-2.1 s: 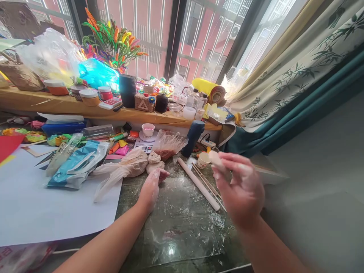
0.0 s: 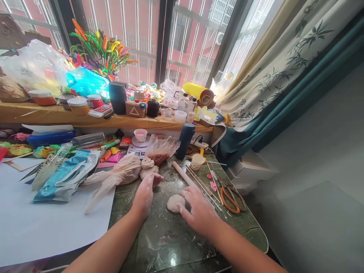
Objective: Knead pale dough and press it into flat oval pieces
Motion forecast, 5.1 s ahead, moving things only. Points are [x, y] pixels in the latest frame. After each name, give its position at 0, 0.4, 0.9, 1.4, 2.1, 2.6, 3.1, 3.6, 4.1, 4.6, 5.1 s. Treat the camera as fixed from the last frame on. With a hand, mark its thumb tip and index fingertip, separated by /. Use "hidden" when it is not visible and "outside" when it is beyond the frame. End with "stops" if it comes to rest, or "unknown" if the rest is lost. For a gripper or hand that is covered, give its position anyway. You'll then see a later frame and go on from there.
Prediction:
flat oval piece of pale dough: [176, 203] [176, 204] [193, 169] [174, 203] [173, 203] [174, 209] [177, 204] [161, 216] [162, 216] [162, 215] [207, 184]
right hand: [180, 211]/[180, 204] [176, 217]/[177, 200] [195, 181]/[194, 175] [176, 209]/[177, 195] [171, 215]/[172, 189] [175, 214]/[169, 205] [176, 199]/[174, 195] [171, 239]/[166, 229] [160, 235]/[158, 206] [163, 236]/[159, 208] [209, 201]/[207, 193]

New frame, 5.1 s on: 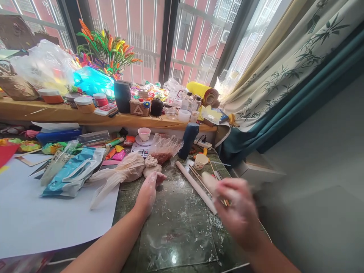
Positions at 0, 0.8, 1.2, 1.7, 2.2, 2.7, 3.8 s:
flat oval piece of pale dough: [211, 184] [178, 215] [179, 203] [187, 191] [180, 196] stops
left hand: [157, 173]/[164, 177] [157, 173]/[164, 178] [157, 173]/[164, 178] [158, 172]/[164, 177] [157, 173]/[164, 178] [158, 173]/[164, 177] [165, 176]/[167, 179]
right hand: [212, 201]/[211, 192] [184, 220]/[181, 210] [184, 208]/[182, 190] [188, 196]/[187, 191] [179, 200]/[178, 191] stops

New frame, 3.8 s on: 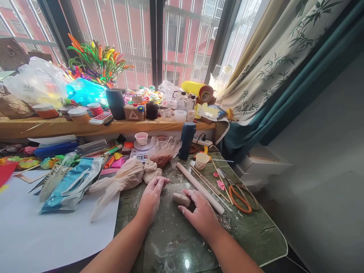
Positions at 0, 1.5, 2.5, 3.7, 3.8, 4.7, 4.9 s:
flat oval piece of pale dough: [181, 199] [192, 193] [184, 196] [184, 198] [186, 195] [187, 197] [183, 198]
right hand: [183, 205]/[182, 195] [189, 198]/[190, 191] [185, 202]/[186, 192] [184, 204]/[185, 190] [186, 202]/[188, 189] [185, 203]/[183, 192] [183, 205]/[180, 194]

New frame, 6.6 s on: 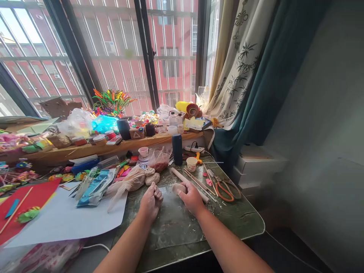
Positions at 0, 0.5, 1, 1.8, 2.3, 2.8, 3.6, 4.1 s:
flat oval piece of pale dough: [179, 189] [181, 187] [182, 188] [176, 196] [150, 199] [152, 200] [159, 199] [173, 186]
left hand: [158, 180]/[155, 192] [162, 185]/[160, 191] [152, 183]/[154, 201] [137, 185]/[155, 177] [133, 187]/[151, 178] [135, 185]/[153, 176] [140, 184]/[160, 177] [171, 196]/[166, 180]
right hand: [180, 191]/[179, 187] [180, 189]/[180, 185] [181, 190]/[181, 185] [176, 199]/[175, 193] [149, 218]/[145, 200] [153, 212]/[148, 194] [156, 206]/[156, 188] [177, 179]/[169, 179]

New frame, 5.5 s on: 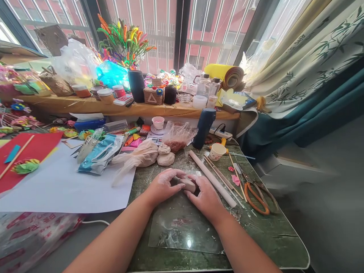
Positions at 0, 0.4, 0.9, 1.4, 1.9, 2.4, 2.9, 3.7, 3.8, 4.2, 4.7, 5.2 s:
flat oval piece of pale dough: [188, 185] [200, 175] [189, 185] [198, 173] [189, 178] [193, 176] [188, 180] [191, 176] [198, 175] [186, 181] [192, 179] [188, 179]
left hand: [184, 186]/[187, 177] [182, 180]/[184, 168] [183, 181]/[185, 175] [178, 171]/[180, 168] [180, 183]/[186, 173] [185, 187]/[187, 173] [183, 184]/[187, 172] [177, 170]/[179, 168] [176, 168]/[179, 168] [181, 177]/[182, 172] [179, 174]/[181, 172] [182, 183]/[187, 173]
right hand: [186, 191]/[186, 178] [202, 181]/[206, 169] [187, 188]/[185, 177] [199, 181]/[198, 169] [192, 184]/[190, 174] [196, 182]/[195, 170] [190, 186]/[190, 168] [194, 183]/[193, 171] [196, 183]/[196, 170] [190, 187]/[190, 174] [194, 183]/[192, 176] [190, 188]/[188, 171]

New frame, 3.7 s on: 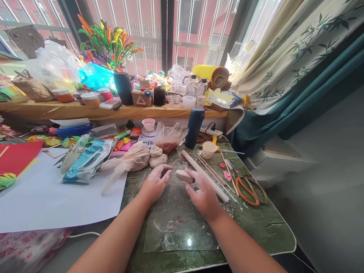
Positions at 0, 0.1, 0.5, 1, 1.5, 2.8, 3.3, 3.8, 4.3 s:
left hand: [170, 171]/[172, 170] [169, 169]/[172, 170] [174, 178]/[176, 173] [172, 176]/[175, 173] [176, 184]/[180, 174] [170, 174]/[173, 171] [180, 187]/[179, 180] [173, 176]/[174, 172] [172, 176]/[173, 172]
right hand: [187, 183]/[185, 171] [189, 183]/[189, 170] [183, 187]/[183, 175] [187, 183]/[185, 176] [184, 189]/[181, 171] [185, 187]/[186, 181] [185, 186]/[188, 170] [187, 184]/[187, 177] [184, 185]/[184, 175]

